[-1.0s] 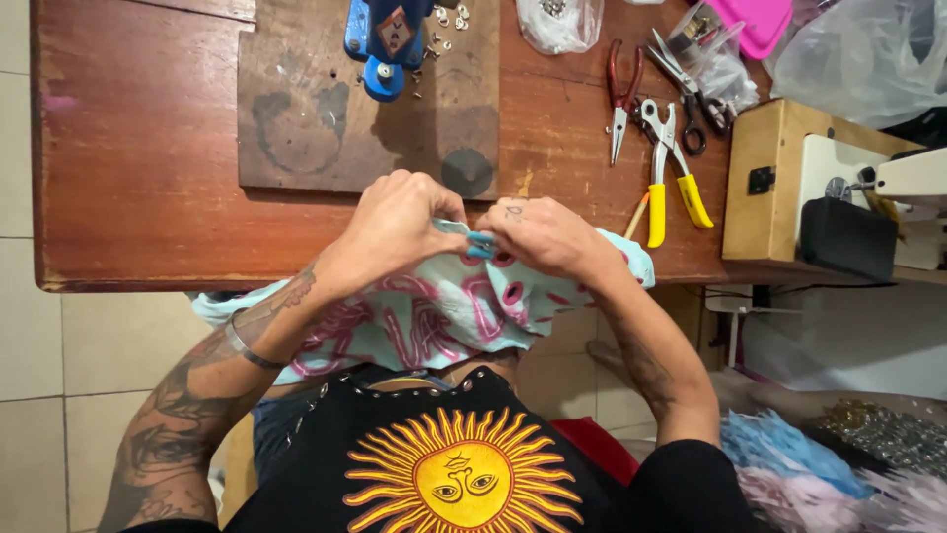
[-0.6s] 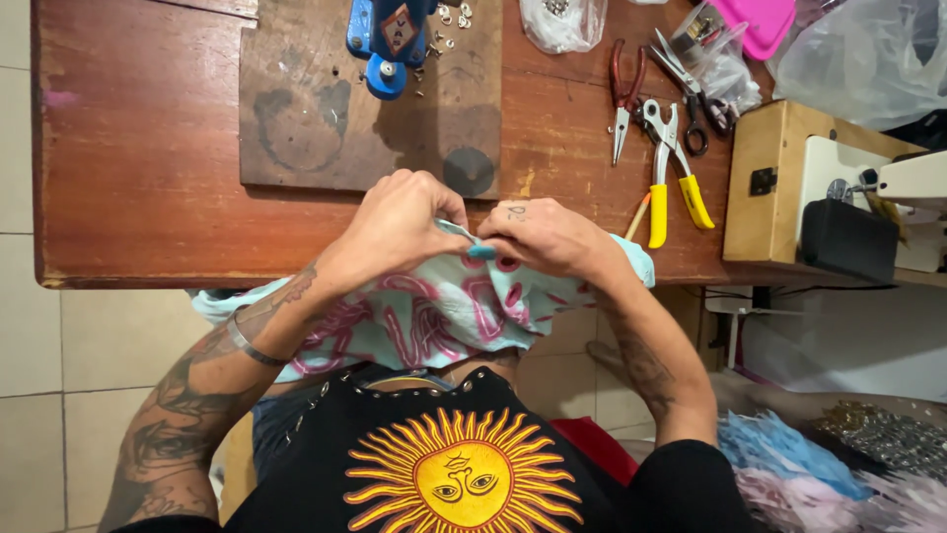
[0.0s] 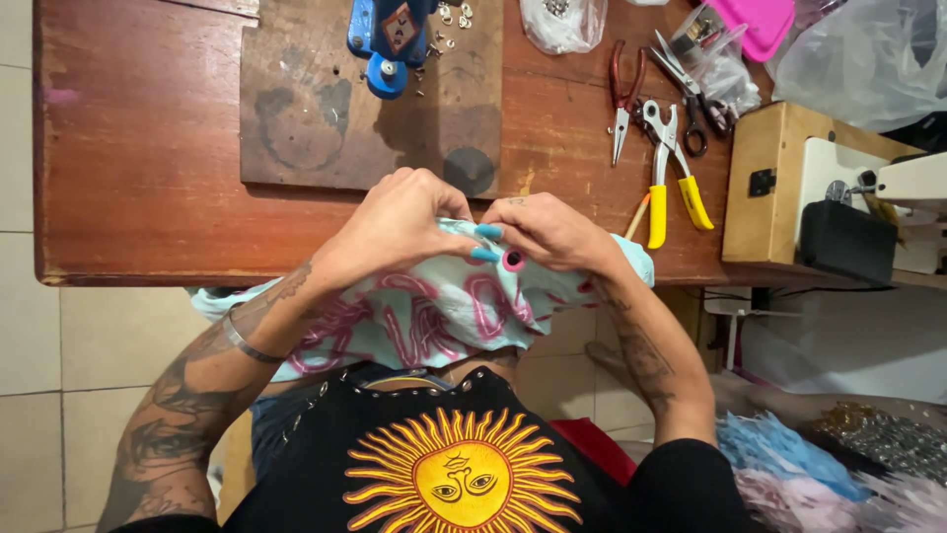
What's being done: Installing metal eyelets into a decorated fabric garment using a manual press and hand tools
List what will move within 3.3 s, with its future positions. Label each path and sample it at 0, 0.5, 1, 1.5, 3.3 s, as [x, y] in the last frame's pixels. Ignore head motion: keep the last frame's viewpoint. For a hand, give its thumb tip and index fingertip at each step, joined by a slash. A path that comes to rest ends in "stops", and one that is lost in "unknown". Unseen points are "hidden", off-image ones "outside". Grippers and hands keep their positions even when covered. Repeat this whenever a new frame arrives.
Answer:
light blue garment with pink print: [441, 308] [442, 308] [443, 314] [446, 305] [450, 285]
left hand: [480, 250]/[466, 235] [471, 243]/[466, 237] [478, 256]/[469, 243] [477, 264]/[475, 254] [491, 234]/[476, 245]
right hand: [493, 231]/[488, 237] [488, 240]/[495, 241] [486, 238]/[484, 241] [491, 240]/[487, 245] [587, 14]/outside

